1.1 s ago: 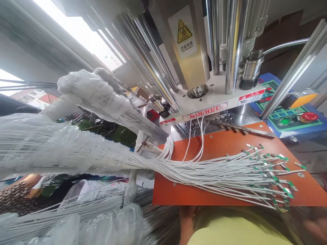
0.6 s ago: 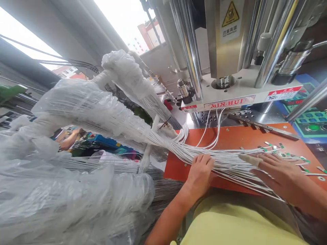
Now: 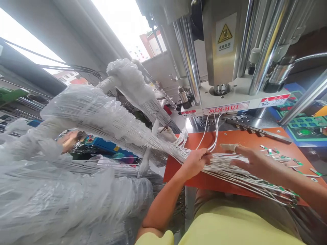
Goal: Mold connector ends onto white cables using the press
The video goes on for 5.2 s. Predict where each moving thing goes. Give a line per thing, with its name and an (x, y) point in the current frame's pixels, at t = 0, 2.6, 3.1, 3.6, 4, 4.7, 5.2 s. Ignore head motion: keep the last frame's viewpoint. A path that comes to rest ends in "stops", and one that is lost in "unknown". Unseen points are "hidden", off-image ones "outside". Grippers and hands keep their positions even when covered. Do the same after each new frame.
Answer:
small bunch of white cables with green connector ends: (207, 159) hidden hidden (227, 147) (225, 148) (231, 152) (230, 153)
long metal mold fixture bar: (258, 130) (258, 130) (258, 126) (259, 122) (254, 121) (250, 120) (251, 117)

